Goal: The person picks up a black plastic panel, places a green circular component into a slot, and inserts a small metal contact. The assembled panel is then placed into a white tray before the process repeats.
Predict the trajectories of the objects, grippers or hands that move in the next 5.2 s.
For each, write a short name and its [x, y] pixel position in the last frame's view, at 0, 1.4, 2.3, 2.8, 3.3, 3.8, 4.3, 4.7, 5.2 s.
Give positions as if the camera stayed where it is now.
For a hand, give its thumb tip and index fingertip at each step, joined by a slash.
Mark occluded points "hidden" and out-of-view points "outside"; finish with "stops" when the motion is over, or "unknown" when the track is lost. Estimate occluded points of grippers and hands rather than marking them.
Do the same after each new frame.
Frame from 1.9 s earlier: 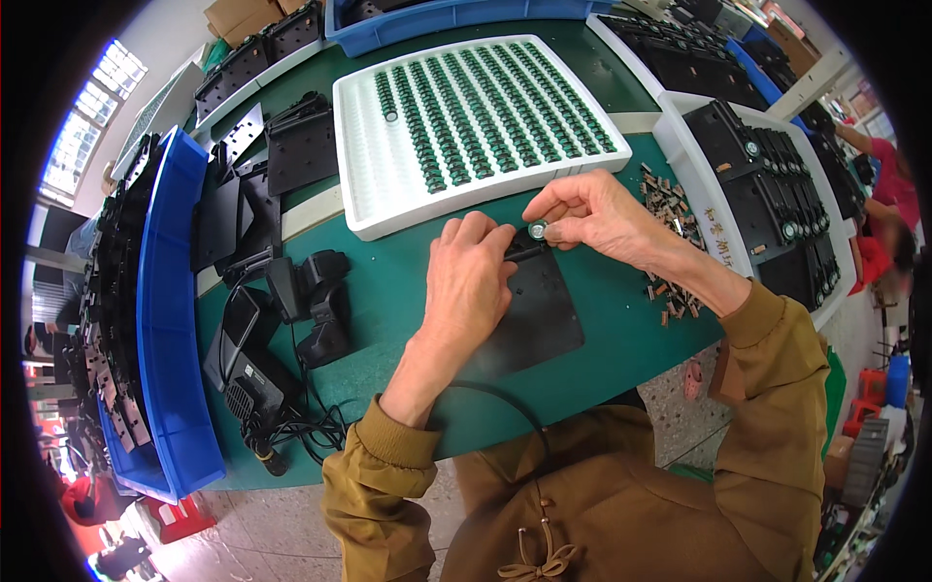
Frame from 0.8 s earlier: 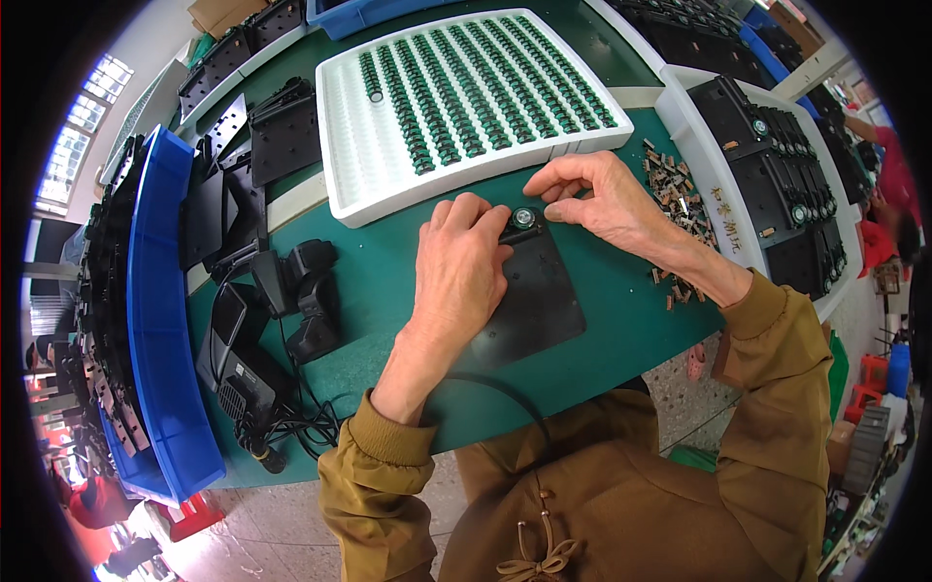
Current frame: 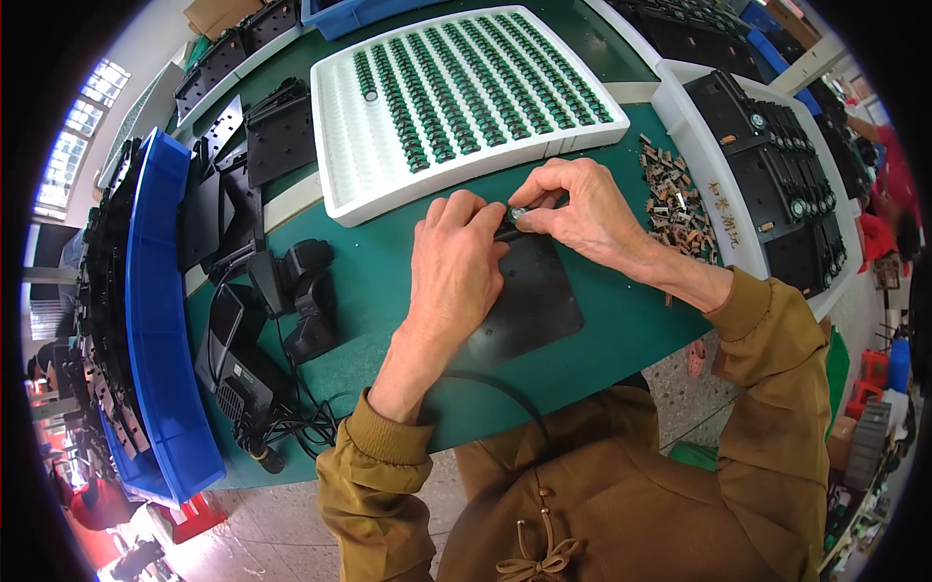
black plastic panel: [524, 294] [512, 292] [525, 290] [527, 291] [528, 292] [530, 292] [526, 293] [525, 291] [787, 216]
green circular component: [518, 214] [514, 215] [519, 213] [521, 213] [521, 212] [521, 211] [518, 214] [534, 205] [855, 184]
small metal contact: hidden hidden [568, 270] [562, 271] [556, 272] [550, 266] [548, 267] [550, 262] [816, 228]
right hand: [521, 225]/[517, 210] [651, 277]/[648, 264] [576, 280]/[565, 265] [563, 273]/[548, 268] [569, 270]/[554, 264] [566, 267]/[552, 260] [563, 272]/[553, 260] [672, 268]/[670, 249] [741, 349]/[762, 338]

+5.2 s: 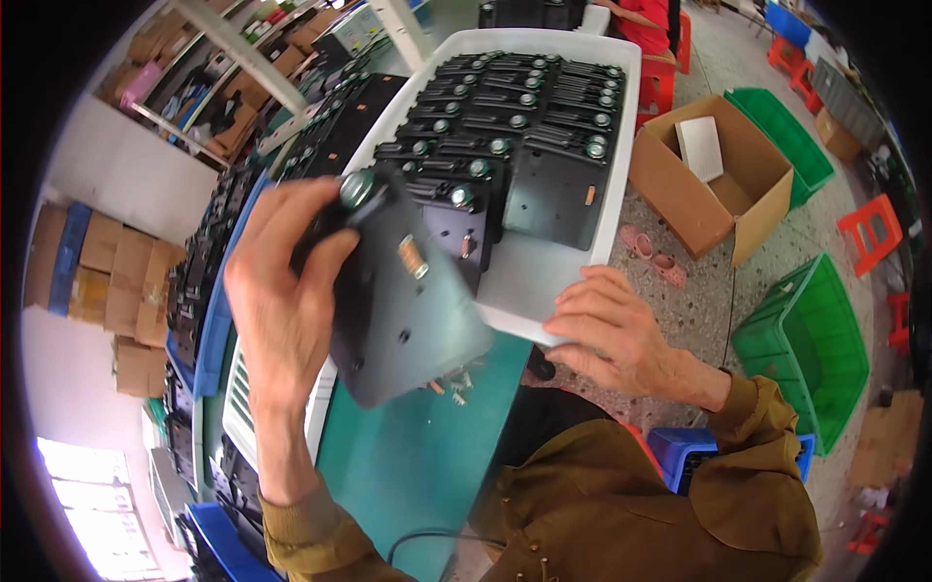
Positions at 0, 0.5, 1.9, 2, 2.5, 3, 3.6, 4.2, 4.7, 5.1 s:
black plastic panel: [396, 288] [542, 165] [476, 253] stops
green circular component: [357, 188] [571, 111] [578, 152] stops
small metal contact: [414, 258] [570, 169] [586, 205] stops
black plastic panel: [252, 470] [252, 470] [252, 470] [252, 470] [252, 470] [252, 469] [215, 462] [381, 470] [393, 470] [384, 465]
left hand: [342, 237]/[337, 193] [537, 129]/[554, 101] [523, 250]/[550, 193] [518, 351]/[527, 297] [475, 427]/[464, 412] [472, 420]/[435, 376] [451, 413]/[439, 386] [341, 433]/[344, 408] [383, 440]/[364, 418] [372, 437]/[354, 415]
right hand: [558, 353]/[557, 329] [549, 372]/[549, 339] [564, 363]/[562, 333] [583, 344]/[574, 319] [345, 478]/[321, 475] [273, 466]/[266, 462] [208, 430]/[228, 424] [425, 462]/[395, 463] [461, 482]/[432, 476] [443, 477]/[423, 473]

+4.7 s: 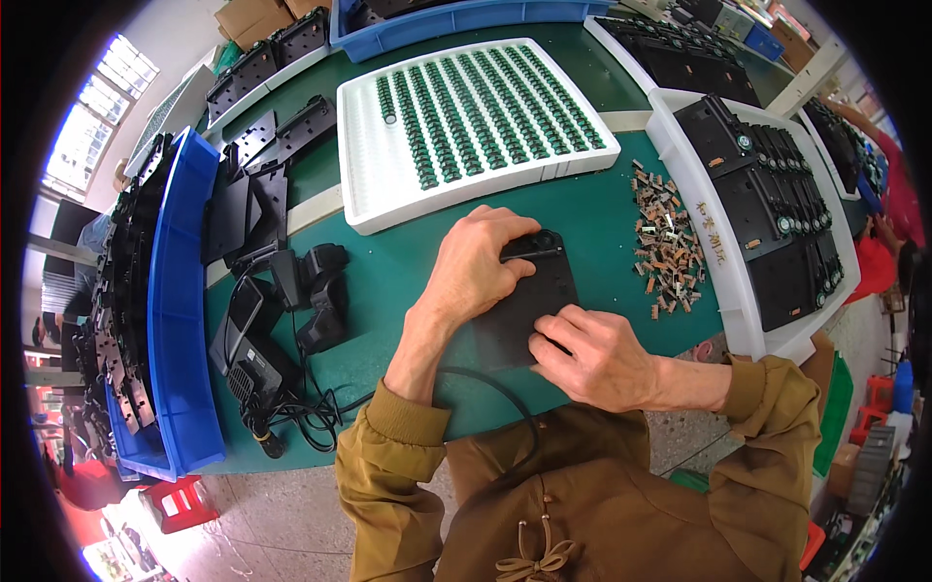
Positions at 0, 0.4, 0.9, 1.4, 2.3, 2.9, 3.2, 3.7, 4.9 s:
black plastic panel: [524, 303] [512, 289] [488, 284] [491, 284] [533, 295] [504, 280] [508, 284] stops
green circular component: [389, 118] [389, 118] [389, 118] hidden hidden [528, 189] [527, 218] [520, 222] [514, 222]
left hand: [520, 265]/[530, 230] [510, 251]/[522, 217] [501, 252]/[506, 219] [511, 255]/[516, 222] [548, 231]/[545, 226] [503, 246]/[510, 212] stops
right hand: [549, 371]/[544, 344] [543, 353]/[538, 333] [403, 124]/[400, 119] [408, 108]/[408, 110] [440, 76]/[434, 75] [535, 185]/[517, 179] [531, 218]/[519, 210] [528, 229]/[526, 217] [536, 218]/[533, 205]

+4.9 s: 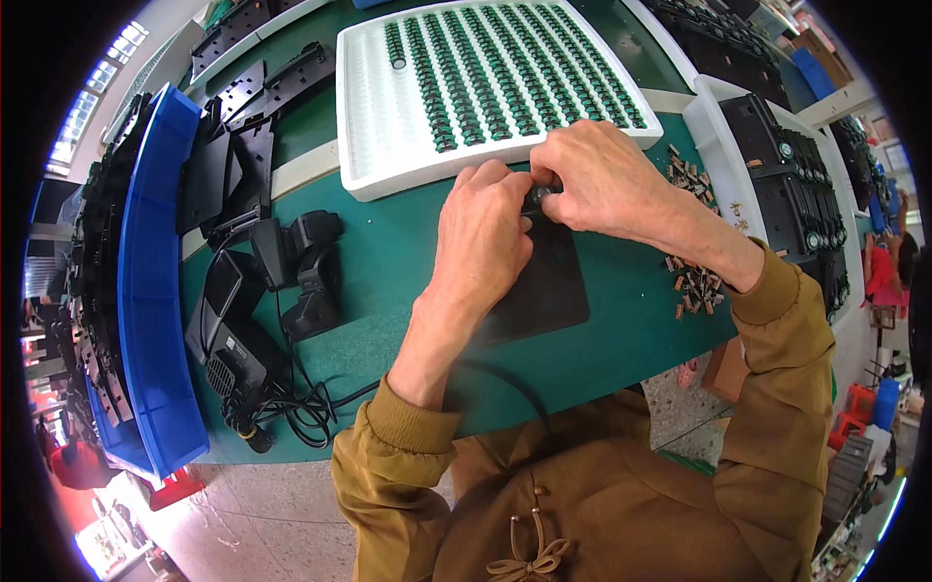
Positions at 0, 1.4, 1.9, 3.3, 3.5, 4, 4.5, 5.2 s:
small metal contact: hidden hidden hidden [600, 232] [599, 238] [584, 240] [563, 253] [560, 251]
right hand: [563, 195]/[560, 180] [589, 181]/[585, 173] [680, 244]/[675, 235] [612, 238]/[591, 224] [612, 250]/[586, 232] [594, 249]/[576, 237] [568, 265]/[560, 246] [568, 264]/[566, 243]

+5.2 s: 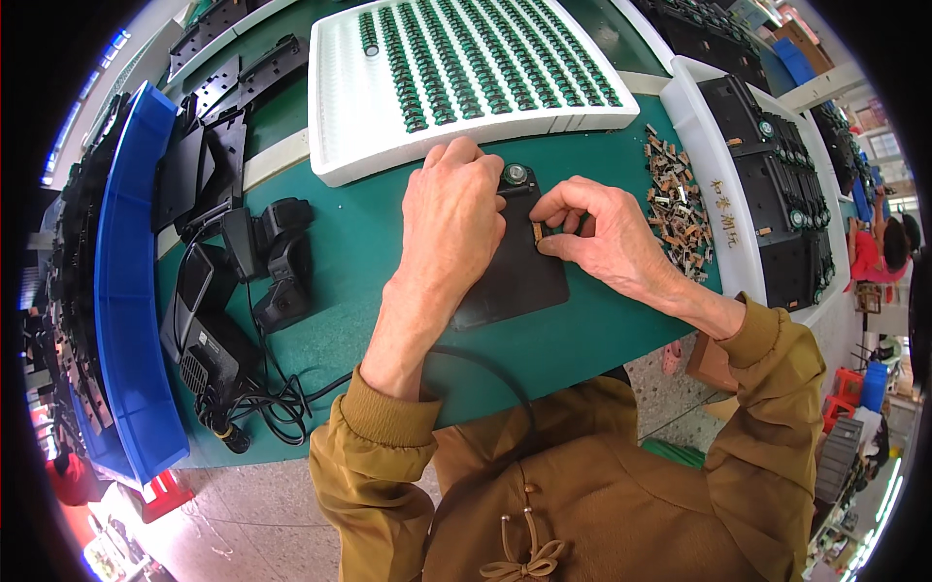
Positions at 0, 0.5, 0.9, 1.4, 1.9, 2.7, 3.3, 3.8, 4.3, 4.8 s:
black plastic panel: [514, 258] [510, 256] [526, 252] [864, 309] [838, 315] [825, 314] [816, 313] [802, 299] [797, 296] [795, 293]
green circular component: [515, 175] [509, 173] [484, 151] [852, 231] [841, 282] [823, 295] [811, 303] [798, 298] [741, 294] [741, 294]
small metal contact: [537, 231] [533, 233] [523, 223] [861, 306] [843, 321] [824, 323] [811, 324] [798, 318] [772, 337] [772, 337]
left hand: [485, 204]/[490, 170] [477, 199]/[484, 169] [486, 181]/[502, 140] [827, 214]/[843, 207] [811, 248]/[830, 252] [789, 276]/[807, 286] [782, 272]/[813, 276] [757, 250]/[809, 249] stops
right hand: [545, 245]/[543, 224] [580, 251]/[573, 226] [713, 317]/[723, 301] [719, 355]/[736, 347] [717, 360]/[727, 353] stops

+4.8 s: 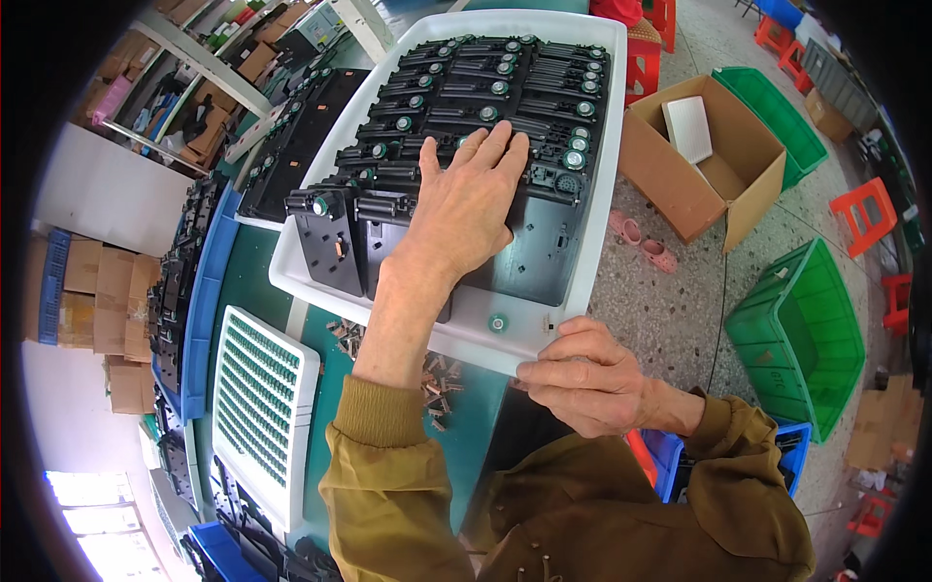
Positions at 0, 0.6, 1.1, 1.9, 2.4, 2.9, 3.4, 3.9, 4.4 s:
black plastic panel: [532, 240] [532, 240] [532, 240] [532, 240] [532, 240] [532, 240] [532, 240] [536, 266] [526, 271]
green circular component: [497, 323] [497, 323] [499, 331] [567, 147] [576, 175] [561, 171] [562, 170] [557, 162] [558, 155]
left hand: [491, 228]/[515, 137] [464, 272]/[480, 171] [401, 368]/[397, 307] [492, 317]/[494, 308] [490, 308]/[496, 305] [496, 307]/[490, 297] [505, 286]/[505, 254] [494, 245]/[525, 200] [477, 252]/[514, 209]
right hand: [546, 395]/[542, 390] [560, 387]/[552, 382] [522, 332]/[508, 326] [572, 159]/[553, 150] [583, 180]/[566, 172] [569, 184]/[552, 175] [573, 182]/[551, 171] [568, 170]/[550, 159] [567, 157]/[552, 148]

